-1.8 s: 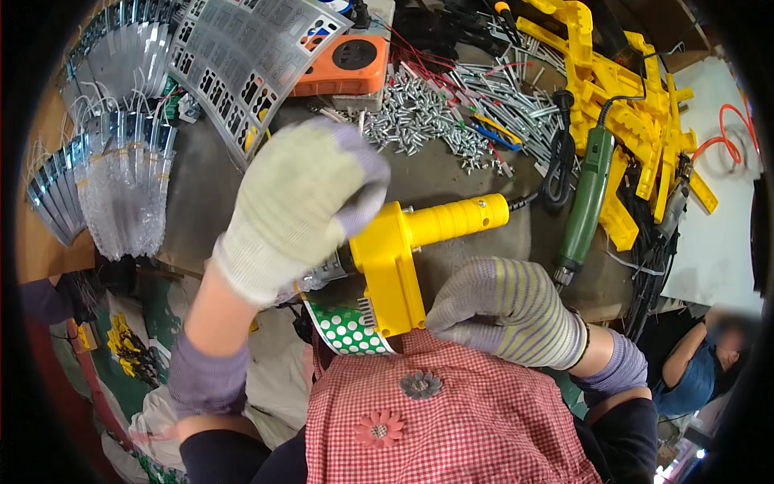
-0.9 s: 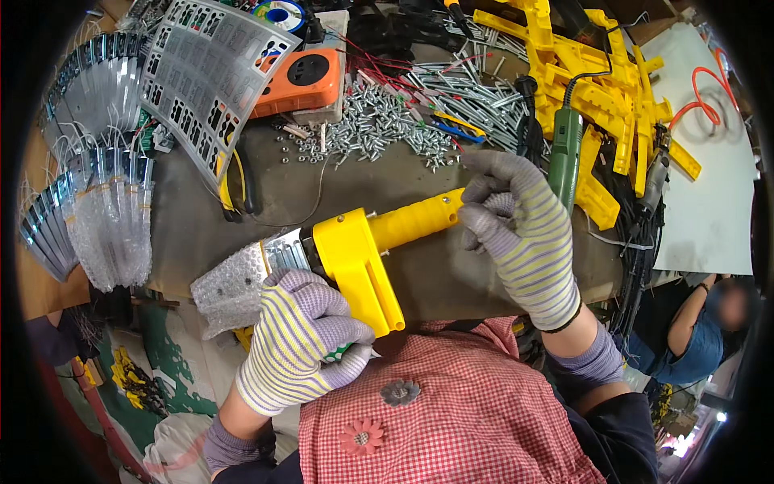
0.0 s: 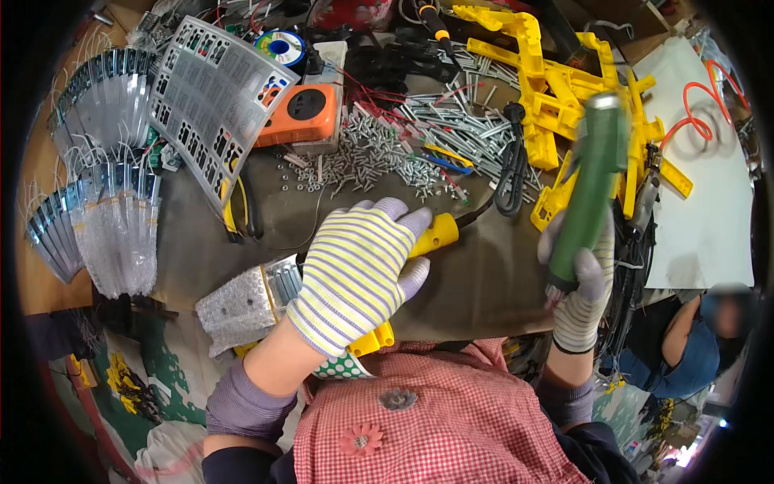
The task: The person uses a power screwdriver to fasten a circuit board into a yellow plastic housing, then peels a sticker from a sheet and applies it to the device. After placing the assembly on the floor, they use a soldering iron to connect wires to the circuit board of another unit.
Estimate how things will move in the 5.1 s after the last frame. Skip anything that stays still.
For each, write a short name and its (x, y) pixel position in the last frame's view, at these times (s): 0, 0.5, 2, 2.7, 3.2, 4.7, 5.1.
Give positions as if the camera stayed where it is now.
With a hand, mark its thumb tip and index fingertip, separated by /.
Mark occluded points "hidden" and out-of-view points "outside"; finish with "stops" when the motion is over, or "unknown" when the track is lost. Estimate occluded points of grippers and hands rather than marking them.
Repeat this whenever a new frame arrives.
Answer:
yellow pipe welder with bubble-wrapped plate: (351, 269) (339, 270) (357, 244) (362, 239) (363, 233) (378, 283) (367, 278)
green electric screwdriver: (588, 194) (568, 149) (549, 389) (535, 431) (412, 452) (210, 185) (558, 155)
left hand: (419, 266)/(420, 217) (422, 259)/(405, 232) (425, 219)/(407, 206) (419, 203)/(414, 197) (430, 203)/(423, 194) (351, 318)/(327, 248) (332, 323)/(299, 253)
right hand: (587, 255)/(588, 186) (504, 199)/(468, 105) (531, 472)/(463, 266) (416, 374)/(359, 301) (359, 440)/(370, 353) (324, 410)/(271, 106) (644, 117)/(559, 65)

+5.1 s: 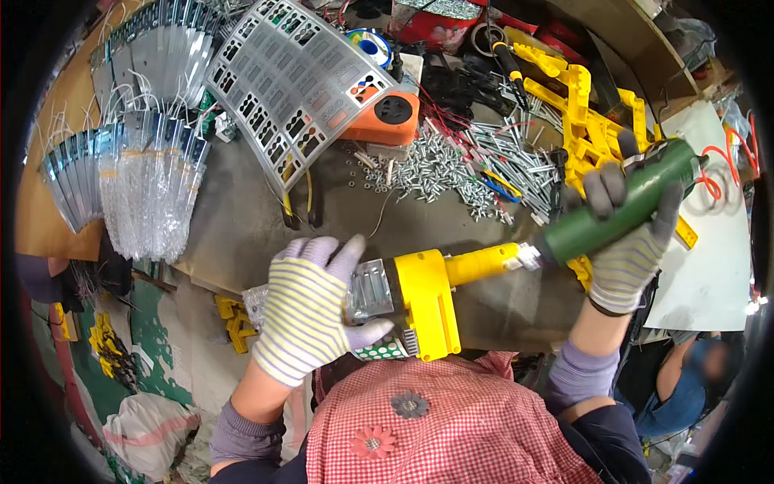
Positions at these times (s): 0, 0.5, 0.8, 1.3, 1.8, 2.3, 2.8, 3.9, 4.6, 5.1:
yellow pipe welder with bubble-wrapped plate: (421, 283) (423, 279) (423, 279) (423, 279) (423, 279) (429, 268) (461, 251) (423, 216) (444, 261) (432, 262)
green electric screwdriver: (614, 206) (626, 253) (631, 259) (635, 288) (635, 288) (635, 288) (635, 288) (635, 288) (620, 253) (677, 264)
yellow and black long-nose pliers: (296, 181) (292, 171) (304, 192) (551, 199) (643, 209) (591, 250) (706, 382) (558, 309) (571, 276) (571, 276)
left hand: (376, 321)/(359, 248) (319, 201)/(289, 197) (254, 189)/(275, 215) (500, 318)/(495, 287) (404, 194)/(417, 156) (316, 313)/(296, 256) (348, 284)/(346, 252) (323, 265)/(323, 202) (352, 329)/(357, 232) (372, 327)/(367, 226)
right hand: (676, 187)/(622, 132) (623, 251)/(653, 225) (632, 230)/(662, 213) (490, 291)/(509, 209) (653, 215)/(640, 177) (605, 307)/(574, 232) (638, 433)/(602, 439) (540, 358)/(552, 342) (608, 276)/(636, 247) (677, 274)/(675, 237)

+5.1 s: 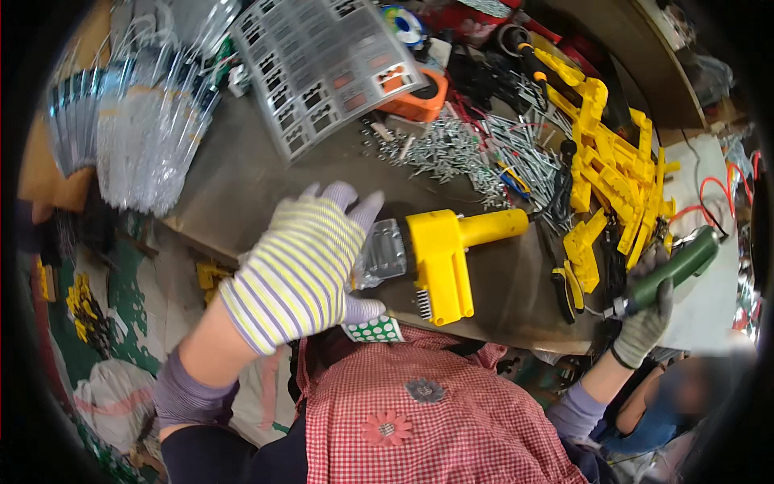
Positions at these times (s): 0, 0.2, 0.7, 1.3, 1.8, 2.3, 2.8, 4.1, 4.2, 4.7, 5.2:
yellow pipe welder with bubble-wrapped plate: (433, 243) (422, 250) (422, 254) (423, 255) (424, 254) (425, 252) (420, 251) (408, 249) (408, 253) (423, 259) (418, 259)
green electric screwdriver: (669, 273) (609, 238) (568, 210) (554, 201) (551, 197) (550, 193) (566, 237) (576, 225) (632, 237) (609, 257) (609, 257)
gray pneumatic screwdriver with orange hose: (646, 257) (646, 257) (646, 257) (646, 257) (646, 257) (646, 257) (646, 257) (646, 257) (646, 257) (643, 261) (613, 239)
left hand: (366, 305)/(372, 198) (364, 290)/(372, 216) (376, 302)/(367, 223) (388, 303)/(380, 227) (390, 302)/(383, 222) (393, 303)/(389, 218) (385, 295)/(382, 214) (361, 287)/(366, 214) (357, 284)/(365, 213) (377, 296)/(370, 203) (364, 295)/(369, 222)
right hand: (668, 283)/(667, 249) (666, 227)/(644, 201) (615, 192)/(593, 179) (596, 187)/(585, 173) (587, 179)/(576, 164) (586, 170)/(576, 161) (625, 218)/(596, 201) (619, 220)/(582, 200) (646, 235)/(631, 207) (637, 259)/(659, 246) (656, 242)/(642, 201)

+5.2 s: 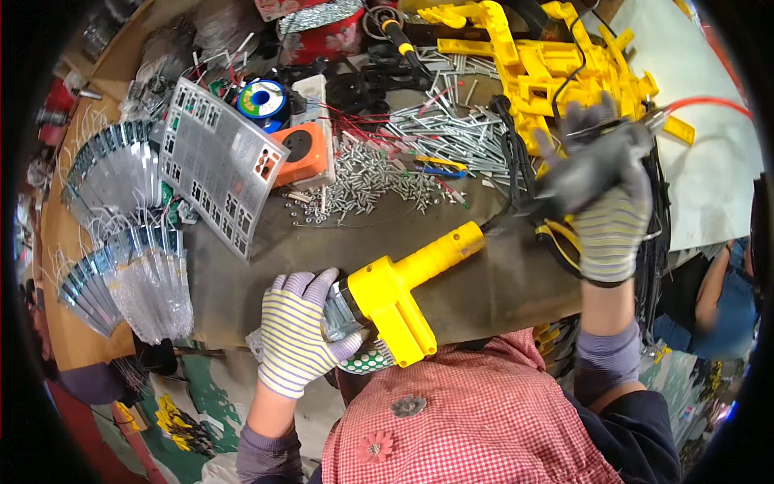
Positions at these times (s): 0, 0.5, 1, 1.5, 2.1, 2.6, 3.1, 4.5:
yellow pipe welder with bubble-wrapped plate: (381, 292) (373, 305) (375, 307) (389, 310) (408, 304) (416, 293) (378, 292) (311, 370)
gray pneumatic screwdriver with orange hose: (587, 172) (511, 197) (509, 196) (505, 197) (494, 201) (514, 190) (682, 149) hidden
left hand: (359, 336)/(333, 275) (362, 340)/(331, 279) (364, 341)/(333, 280) (367, 343)/(335, 282) (368, 342)/(341, 281) (377, 336)/(354, 276) (355, 335)/(327, 269) (323, 407)/(321, 386)
right hand: (640, 150)/(603, 108) (551, 166)/(543, 143) (548, 166)/(546, 144) (552, 166)/(548, 144) (545, 167)/(531, 147) (554, 161)/(529, 138) (664, 139)/(676, 129) (282, 426)/(273, 402)

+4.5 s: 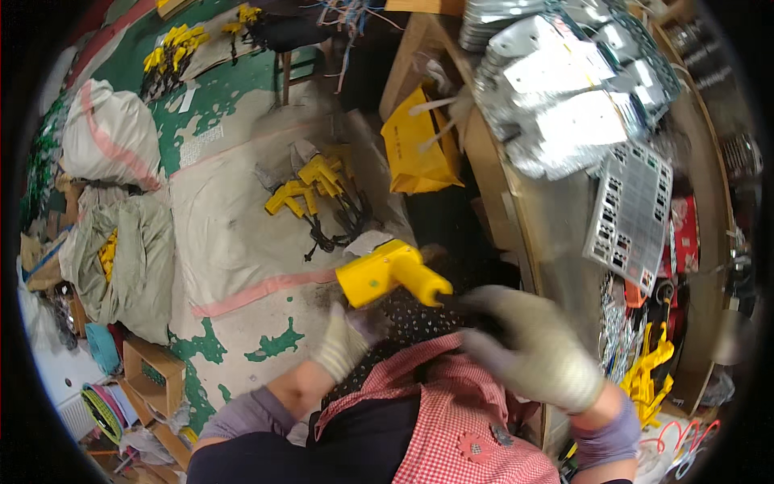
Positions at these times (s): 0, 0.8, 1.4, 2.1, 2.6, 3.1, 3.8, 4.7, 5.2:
yellow pipe welder with bubble-wrapped plate: (387, 271) (294, 203) (298, 222) (298, 222) hidden hidden hidden hidden hidden
yellow pipe welder with bubble-wrapped plate: (319, 172) (319, 172) (335, 167) (352, 191) (330, 215) (497, 309) (549, 366) (517, 330) (502, 309)
yellow and black long-nose pliers: hidden hidden hidden hidden hidden (585, 421) (562, 429) (588, 370) (609, 368)
left hand: (331, 289)/(373, 288) (300, 200)/(301, 203) (355, 176)/(357, 185) (359, 197)/(344, 191) (355, 252)/(346, 237) (429, 325)/(441, 292) (512, 324)/(531, 300) (495, 279)/(517, 266) (494, 271)/(521, 255)
right hand: (466, 337)/(471, 305) (530, 291)/(526, 276) (528, 286)/(519, 270) (532, 264)/(524, 259) (475, 245)/(474, 228) (563, 430)/(587, 421) (547, 447)/(557, 449) (566, 398)/(600, 364) (585, 384)/(624, 353)

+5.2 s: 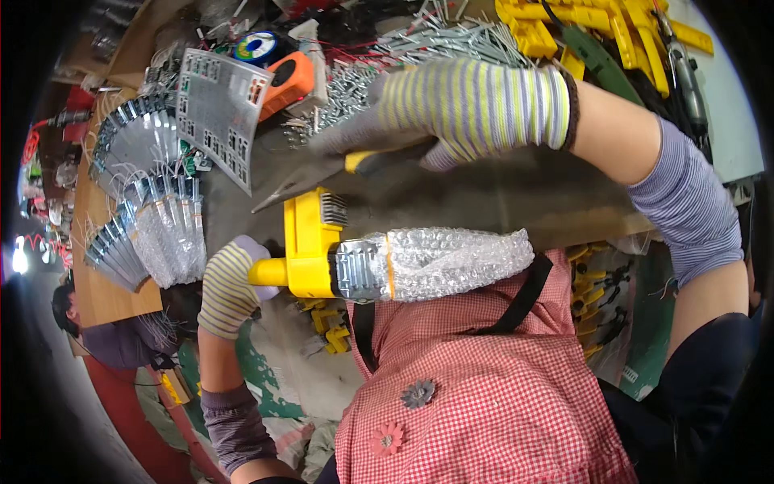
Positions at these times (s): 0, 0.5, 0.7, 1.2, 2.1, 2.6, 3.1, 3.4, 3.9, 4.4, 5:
yellow pipe welder with bubble-wrapped plate: (327, 266) (290, 219) (290, 222) (340, 269) (393, 159) (456, 183) (446, 205) (442, 209) (414, 273) (411, 291) (326, 320)
yellow and black long-nose pliers: (345, 166) (337, 132) (355, 109) (480, 110) (541, 131) (570, 149) (555, 267) (476, 276) (559, 123) (450, 152) (251, 191)
left hand: (278, 287)/(265, 261) (249, 247)/(248, 207) (257, 260)/(254, 223) (335, 328)/(345, 330) (491, 296)/(502, 262) (362, 215)/(358, 147) (389, 238)/(363, 159) (385, 232)/(359, 159) (371, 236)/(350, 186) (362, 305)/(349, 264) (341, 327)/(303, 298)
right hand: (426, 159)/(319, 140) (417, 152)/(367, 93) (432, 138)/(390, 80) (507, 174)/(493, 91) (548, 216)/(547, 134) (563, 224)/(572, 132) (601, 282)/(631, 174) (570, 310)/(517, 249) (618, 175)/(608, 87) (475, 204)/(450, 123) (401, 358)/(341, 267)

